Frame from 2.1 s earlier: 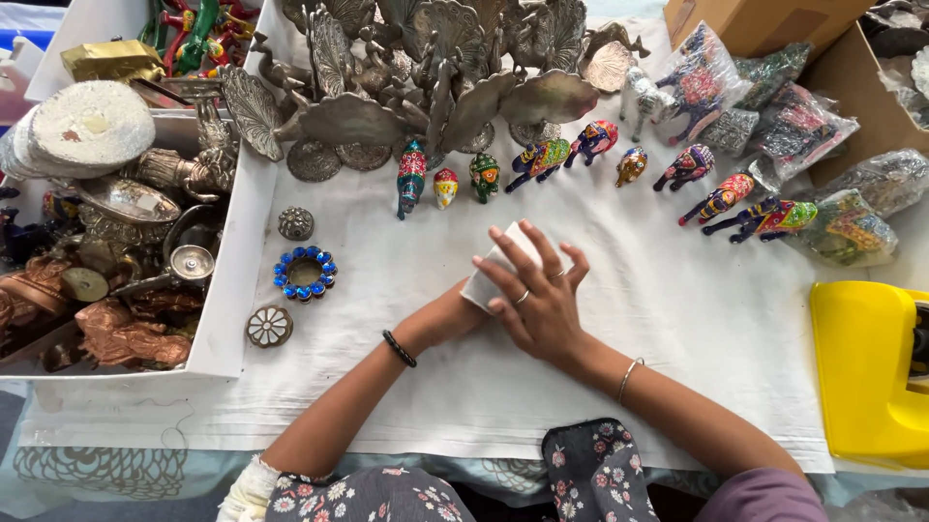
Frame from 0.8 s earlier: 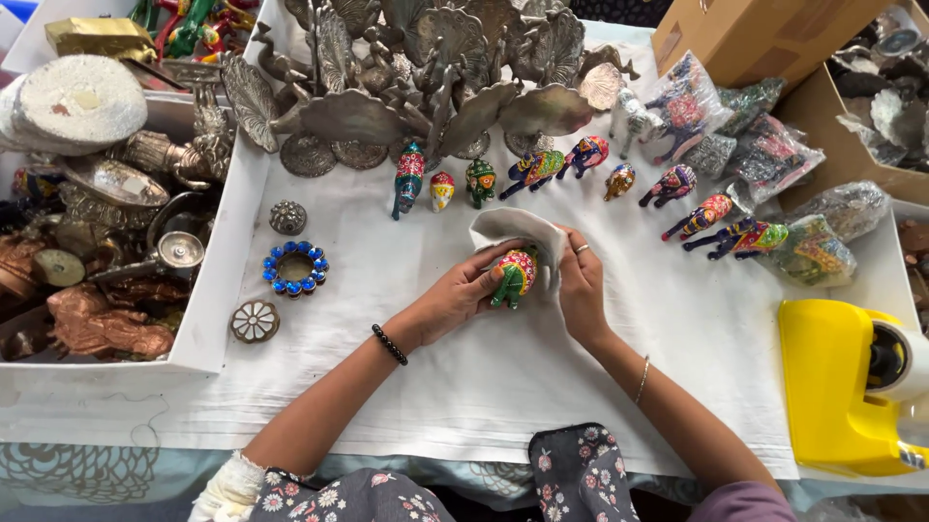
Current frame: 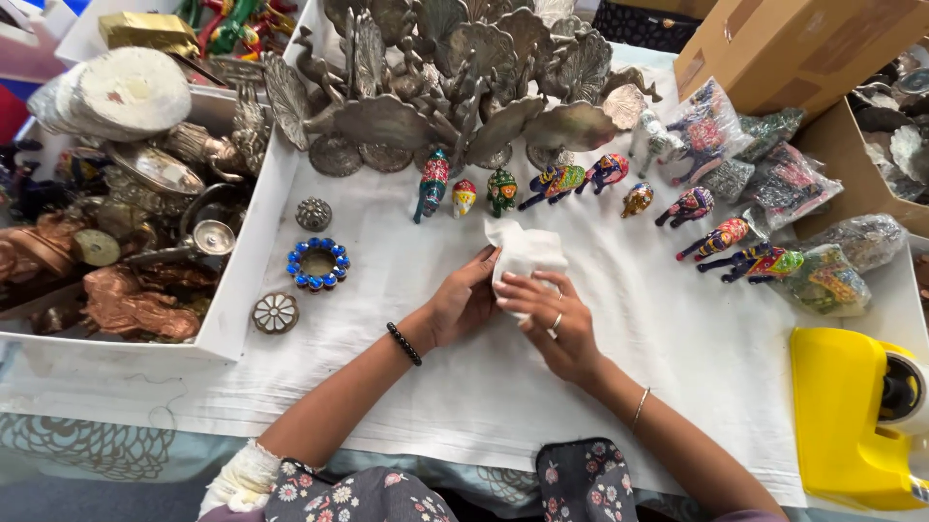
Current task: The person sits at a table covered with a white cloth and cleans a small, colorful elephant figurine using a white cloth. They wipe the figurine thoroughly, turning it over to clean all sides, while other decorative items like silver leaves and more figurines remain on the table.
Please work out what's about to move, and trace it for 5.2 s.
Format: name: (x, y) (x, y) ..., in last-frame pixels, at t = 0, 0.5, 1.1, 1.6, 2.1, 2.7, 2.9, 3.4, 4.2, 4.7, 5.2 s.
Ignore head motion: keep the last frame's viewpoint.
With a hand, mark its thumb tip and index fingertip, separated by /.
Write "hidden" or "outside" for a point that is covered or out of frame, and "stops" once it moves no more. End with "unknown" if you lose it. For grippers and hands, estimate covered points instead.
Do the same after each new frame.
small white cleaning cloth: (525, 254) (539, 294) (546, 306) (541, 299) (534, 302) (550, 303) stops
left hand: (493, 252)/(517, 244) (520, 282)/(543, 283) (518, 275)/(540, 274) (519, 288)/(536, 269) (522, 302)/(533, 270) (533, 326)/(533, 243) (532, 337)/(540, 248) (523, 305)/(529, 266) (520, 294)/(523, 278) (519, 284)/(518, 272) (517, 282)/(515, 269)
right hand: (524, 316)/(506, 302) (554, 292)/(535, 242) (535, 310)/(529, 267) (529, 306)/(534, 257) (521, 312)/(526, 261) (529, 311)/(539, 261) (537, 314)/(544, 260) (535, 312)/(552, 262) (540, 305)/(554, 267) (540, 299)/(550, 259) (535, 304)/(536, 256)

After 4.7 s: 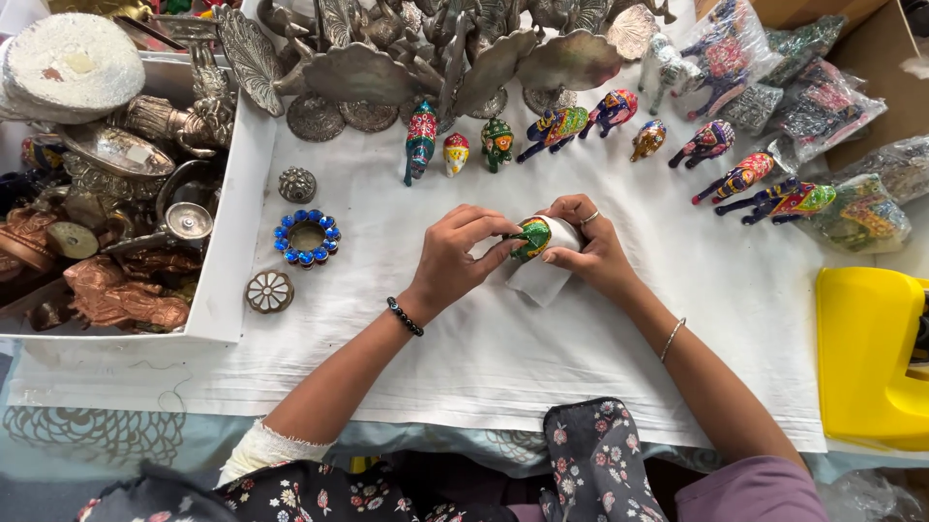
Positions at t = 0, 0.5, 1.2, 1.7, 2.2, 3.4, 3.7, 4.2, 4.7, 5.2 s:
green painted elephant figurine: (531, 238) (528, 238) (524, 252) (525, 242) (531, 242) (511, 238) (483, 236) hidden hidden hidden
small white cleaning cloth: (550, 261) (547, 264) (545, 269) (544, 259) (545, 263) (537, 260) (524, 253) (522, 251) (516, 243) (522, 239)
left hand: (516, 244)/(514, 231) (514, 243)/(511, 229) (527, 272)/(510, 240) (524, 266)/(520, 209) (523, 267)/(527, 210) (514, 265)/(522, 220) (486, 257)/(487, 218) (489, 249)/(485, 228) (489, 236)/(484, 217) (492, 256)/(488, 227)
right hand: (541, 258)/(550, 216) (536, 264)/(534, 213) (534, 279)/(526, 225) (540, 274)/(532, 215) (539, 272)/(532, 222) (535, 274)/(541, 204) (596, 200)/(578, 199) (576, 219)/(572, 203) (566, 234)/(568, 210) (569, 231)/(567, 206)

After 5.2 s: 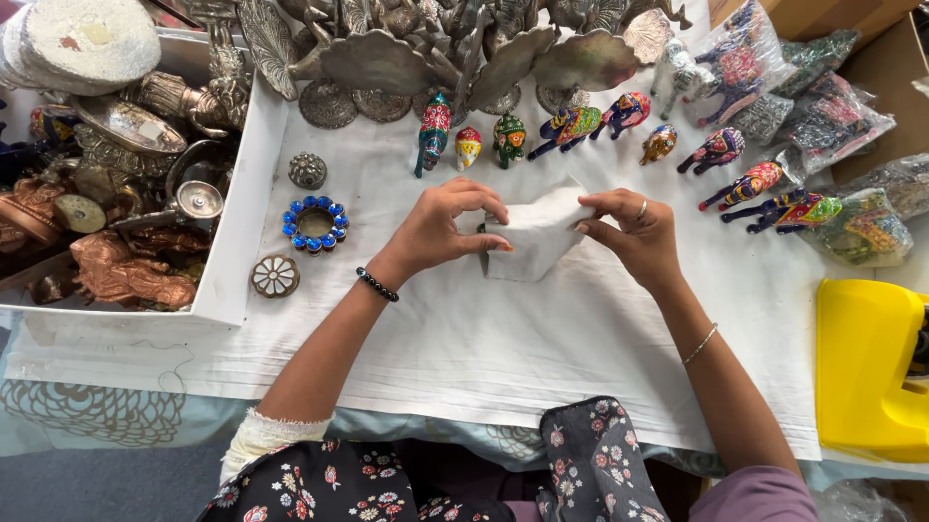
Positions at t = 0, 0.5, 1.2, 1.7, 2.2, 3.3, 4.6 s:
small white cleaning cloth: (534, 233) (525, 233) (537, 234) (524, 235) (527, 235) (580, 200) (568, 188)
left hand: (504, 249)/(502, 220) (503, 221)/(499, 210) (499, 212)/(491, 191) (504, 210)/(500, 200) (511, 257)/(520, 220) (521, 279)/(533, 210) (524, 275)/(525, 212)
right hand: (581, 228)/(580, 203) (583, 223)/(586, 217) (577, 237)/(577, 197) (549, 252)/(550, 215) (551, 246)/(550, 225) (601, 203)/(606, 182) (618, 216)/(612, 184)

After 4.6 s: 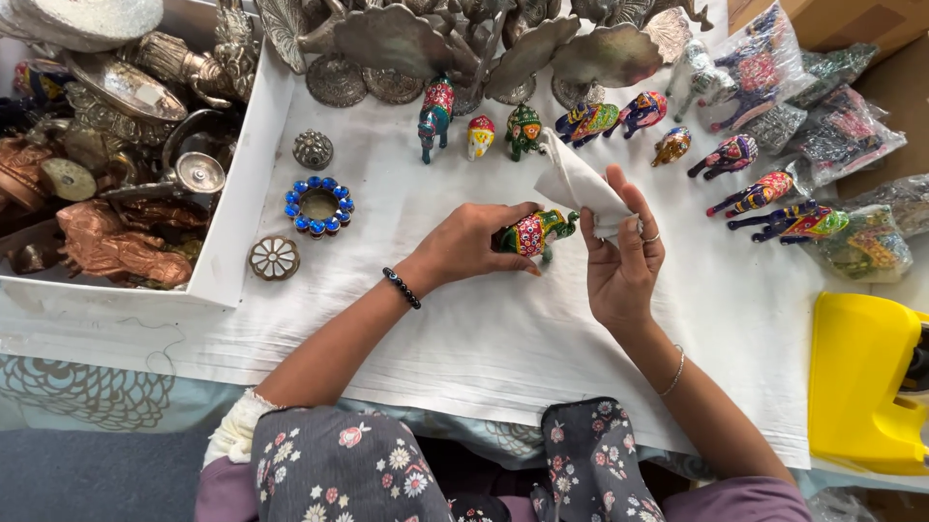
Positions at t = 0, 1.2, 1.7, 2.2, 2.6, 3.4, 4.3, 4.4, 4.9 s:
green painted elephant figurine: (534, 233) (527, 221) (536, 230) (527, 215) (531, 217) hidden (541, 217) (542, 219) (541, 229)
small white cleaning cloth: (584, 186) (599, 188) (582, 187) (573, 189) (608, 179) (537, 232) (546, 271) (548, 271) (571, 266)
left hand: (532, 272)/(537, 208) (539, 259)/(527, 193) (539, 270)/(540, 197) (539, 252)/(522, 184) (541, 255)/(528, 186) (527, 263)/(531, 217) (522, 236)/(524, 221) (523, 236)/(526, 222) (531, 240)/(527, 228)
right hand: (633, 218)/(629, 184) (655, 205)/(651, 176) (639, 210)/(634, 178) (622, 214)/(613, 187) (664, 208)/(669, 176) (557, 237)/(563, 208) (564, 239)/(570, 233) (565, 237)/(570, 232) (583, 222)/(575, 219)

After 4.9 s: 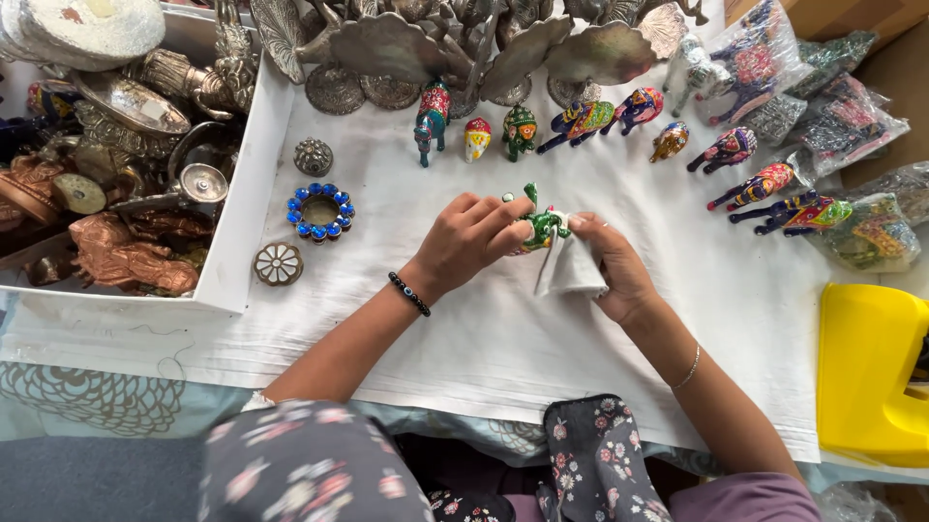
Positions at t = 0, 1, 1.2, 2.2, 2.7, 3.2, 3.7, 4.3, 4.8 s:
green painted elephant figurine: (537, 229) (529, 237) (527, 234) (503, 200) (513, 222) (513, 218) (507, 208) (499, 193) (512, 220)
small white cleaning cloth: (569, 265) (567, 216) (565, 211) (592, 214) (573, 203) (551, 208) (545, 215) (577, 220) (565, 232)
left hand: (528, 241)/(523, 229) (536, 268)/(521, 211) (534, 265)/(520, 208) (517, 211)/(500, 180) (523, 234)/(515, 199) (523, 227)/(511, 196) (521, 217)/(503, 190) (517, 204)/(493, 174) (521, 228)/(511, 197)
right hand: (580, 221)/(572, 218) (581, 237)/(571, 224) (584, 239)/(572, 225) (603, 219)/(611, 209) (601, 211)/(601, 201) (572, 228)/(568, 217) (559, 244)/(548, 232) (595, 217)/(597, 209) (567, 238)/(561, 224)

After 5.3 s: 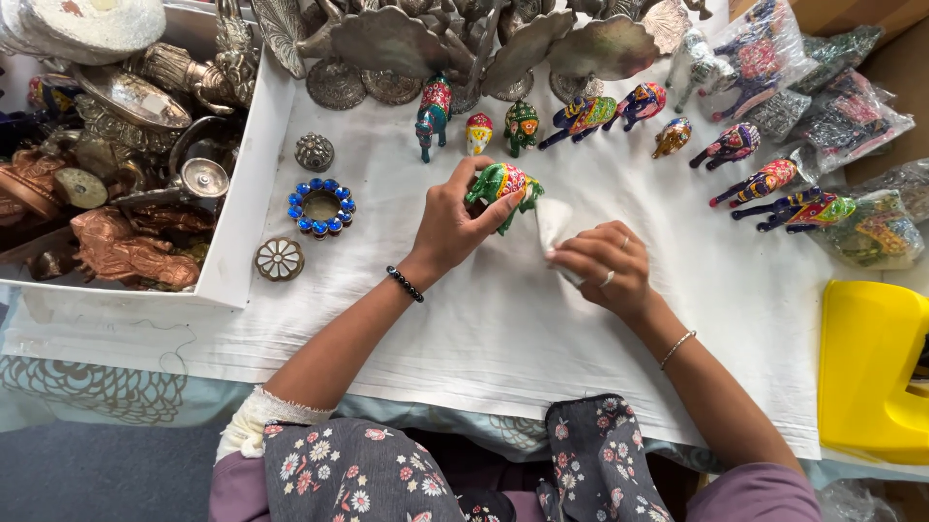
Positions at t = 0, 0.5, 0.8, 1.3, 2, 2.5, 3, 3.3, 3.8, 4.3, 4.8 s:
green painted elephant figurine: (504, 191) (503, 217) (507, 240) (517, 231) (529, 242) (528, 220) (536, 223) (541, 225) (541, 223) (534, 223) (546, 224)
small white cleaning cloth: (556, 232) (529, 201) (533, 244) (541, 225) (560, 237) (562, 225) (576, 224) (579, 219) (582, 217) (569, 223) (560, 219)
left hand: (519, 196)/(497, 170) (527, 232)/(519, 193) (525, 264)/(529, 237) (524, 252)/(537, 213) (525, 257)/(543, 233) (530, 246)/(543, 201) (534, 252)/(548, 207) (541, 255)/(550, 206) (544, 255)/(555, 206) (538, 251)/(545, 203) (536, 240)/(549, 212)
right hand: (561, 253)/(556, 250) (561, 250)/(555, 225) (531, 262)/(521, 229) (526, 261)/(534, 207) (553, 243)/(544, 212) (538, 253)/(549, 190) (573, 216)/(554, 203) (581, 203)/(554, 206) (582, 202)/(555, 206) (571, 216)/(555, 202) (534, 255)/(556, 187)

